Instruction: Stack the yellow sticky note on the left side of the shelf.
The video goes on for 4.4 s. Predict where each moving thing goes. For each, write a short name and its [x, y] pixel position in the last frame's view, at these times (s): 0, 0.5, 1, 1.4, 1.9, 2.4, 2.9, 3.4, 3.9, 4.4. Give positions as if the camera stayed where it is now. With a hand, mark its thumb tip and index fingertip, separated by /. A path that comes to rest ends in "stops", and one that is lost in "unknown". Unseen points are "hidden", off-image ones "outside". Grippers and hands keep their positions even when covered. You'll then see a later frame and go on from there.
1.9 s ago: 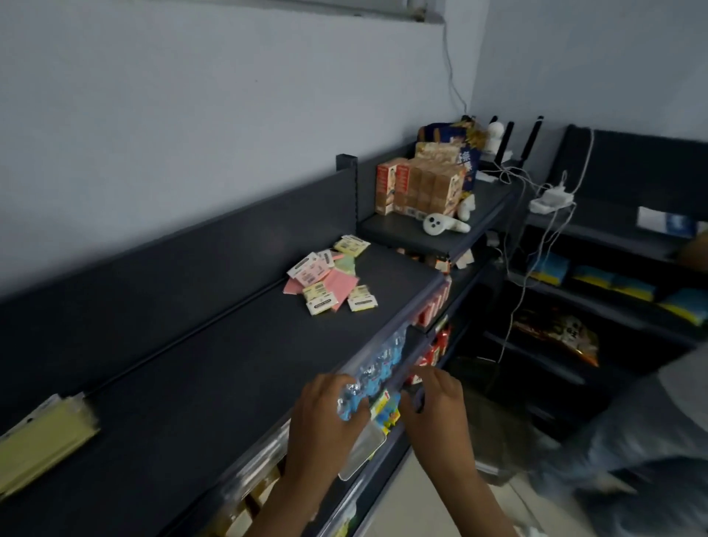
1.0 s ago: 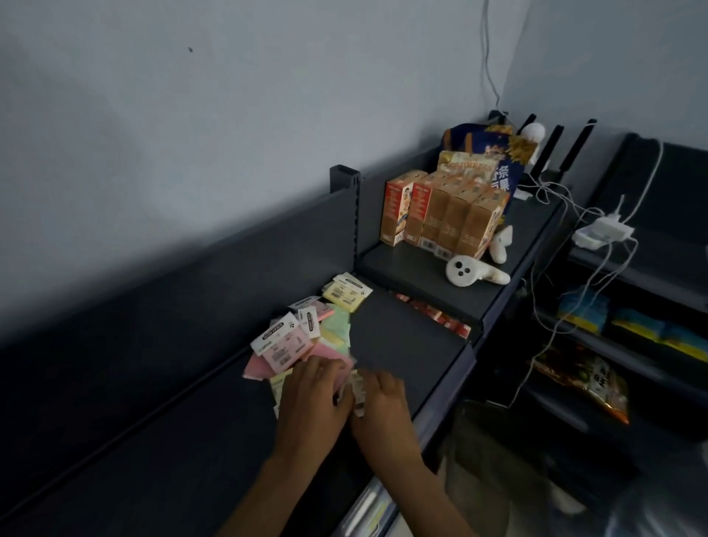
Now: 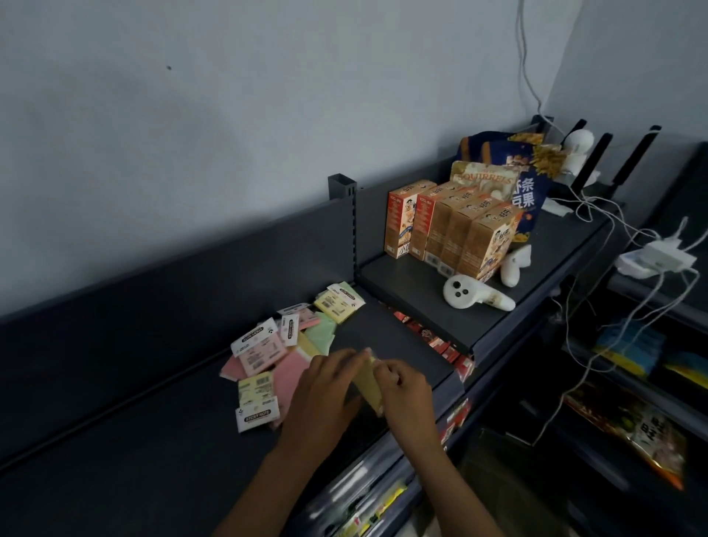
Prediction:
yellow sticky note pack: [368, 383] [333, 364] [272, 405] [131, 495] outside outside outside outside outside outside
left hand: [361, 399]/[369, 349] [339, 376]/[336, 363] [265, 421]/[250, 396] outside/[90, 519] outside outside outside outside outside outside
right hand: [379, 367]/[369, 379] [357, 354]/[343, 363] [284, 402]/[284, 421] [133, 502]/[129, 469] outside outside outside outside outside outside

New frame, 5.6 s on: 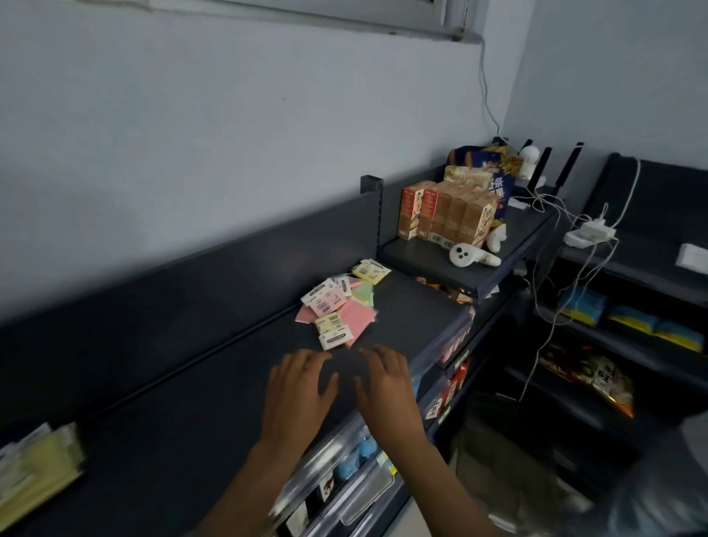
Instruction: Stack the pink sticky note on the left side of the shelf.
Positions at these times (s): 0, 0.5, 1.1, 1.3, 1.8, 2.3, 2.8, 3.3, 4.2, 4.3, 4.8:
large pink sticky note pack: [356, 318] [356, 318] [356, 318] [363, 322] [395, 269] [394, 256] [382, 260] [299, 320] outside outside outside
left hand: [333, 380]/[326, 360] [363, 360]/[356, 344] [363, 293]/[360, 282] [362, 294]/[361, 283] [382, 264]/[384, 267] [384, 255]/[386, 252] [383, 261]/[371, 257] [295, 318]/[296, 314] outside outside outside
right hand: [359, 383]/[364, 352] [384, 366]/[388, 341] [367, 304]/[376, 310] [369, 306]/[379, 314] [400, 259]/[404, 260] [400, 264]/[403, 251] [388, 261]/[391, 259] [316, 303]/[308, 297] [36, 495]/[49, 487] outside outside

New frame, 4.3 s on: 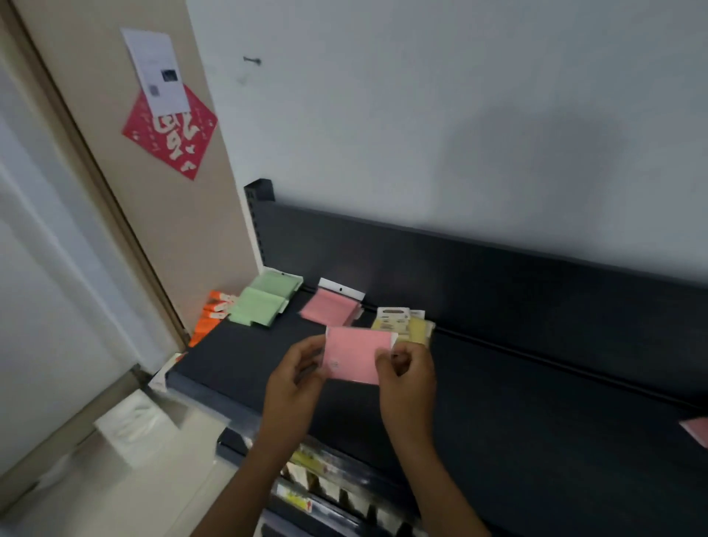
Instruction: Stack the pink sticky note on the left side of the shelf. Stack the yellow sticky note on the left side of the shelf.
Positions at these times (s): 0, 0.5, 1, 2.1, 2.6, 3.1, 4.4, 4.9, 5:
large pink sticky note pack: [357, 354] [256, 354] [276, 329] [309, 338] stops
left hand: [325, 371]/[326, 341] [234, 365]/[229, 339] [256, 337]/[254, 309] [276, 363]/[290, 334] [292, 353]/[293, 322] [380, 451]/[403, 428] outside outside outside
right hand: [381, 351]/[390, 356] [279, 350]/[283, 350] [294, 325]/[301, 325] [317, 343]/[332, 342] [328, 370]/[338, 358] [409, 469]/[424, 451] outside outside outside

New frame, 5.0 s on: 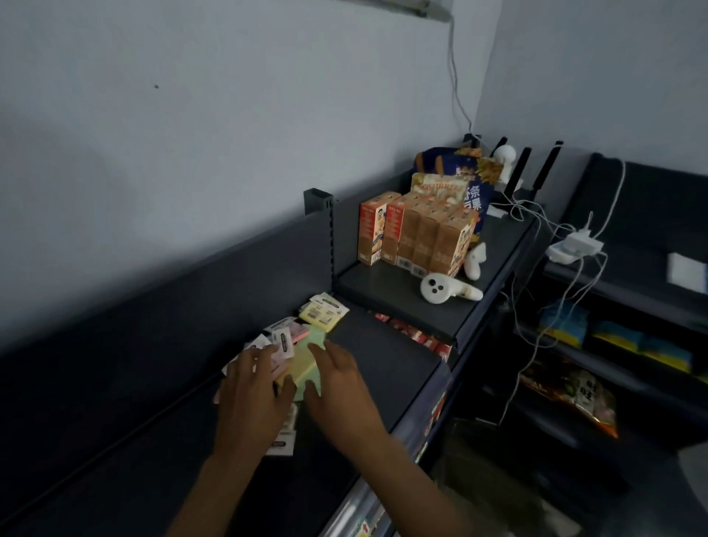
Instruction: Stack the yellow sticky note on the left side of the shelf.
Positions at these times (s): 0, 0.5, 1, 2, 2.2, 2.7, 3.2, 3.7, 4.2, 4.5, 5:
square yellow sticky note pack: [323, 312] [323, 312] [319, 316] [274, 325] [272, 342] [161, 432] outside outside outside outside outside
left hand: [289, 383]/[278, 355] [313, 340]/[308, 317] [320, 324]/[315, 309] [283, 323]/[248, 297] [269, 335]/[267, 331] [144, 451]/[147, 456] outside unknown
right hand: [313, 382]/[315, 339] [329, 341]/[327, 313] [327, 321]/[325, 317] [294, 306]/[286, 305] [278, 314]/[274, 304] [181, 402]/[170, 393] outside unknown

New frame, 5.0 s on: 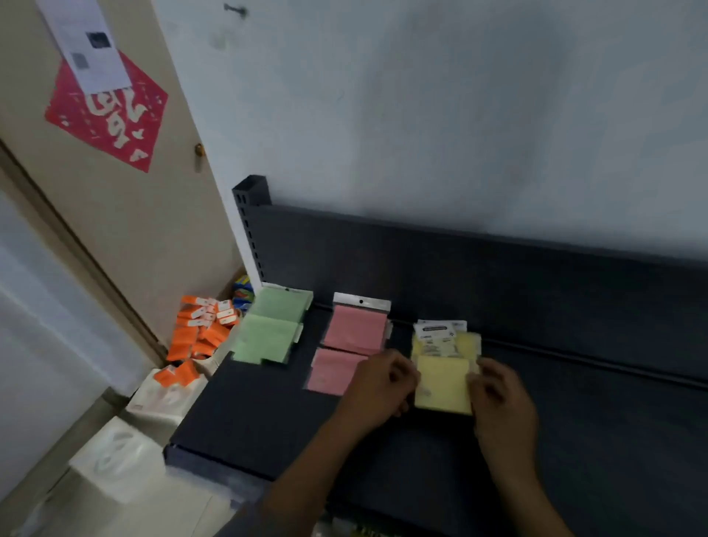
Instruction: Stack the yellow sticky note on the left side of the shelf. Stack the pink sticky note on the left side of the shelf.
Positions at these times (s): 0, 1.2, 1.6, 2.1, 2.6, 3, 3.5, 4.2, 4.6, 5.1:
square yellow sticky note pack: [445, 384] [447, 337] stops
left hand: [414, 374]/[412, 376] [422, 393]/[429, 391] [517, 477]/[523, 479] outside outside outside outside outside outside outside
right hand: [473, 377]/[476, 361] [488, 429]/[493, 416] [579, 515]/[585, 497] outside outside outside outside outside outside outside

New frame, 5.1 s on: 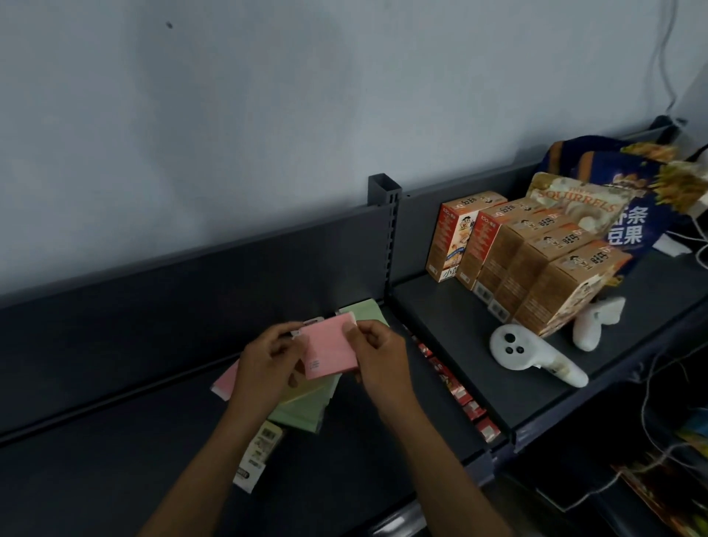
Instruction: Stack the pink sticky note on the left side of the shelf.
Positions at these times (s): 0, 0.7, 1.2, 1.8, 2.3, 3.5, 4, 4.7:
square pink sticky note pack: [329, 347] [225, 406] [13, 535] outside hidden hidden outside outside
left hand: [300, 339]/[304, 325] [192, 438]/[197, 416] outside outside unknown
right hand: [348, 322]/[341, 336] [241, 377]/[242, 396] outside/[4, 524] outside unknown

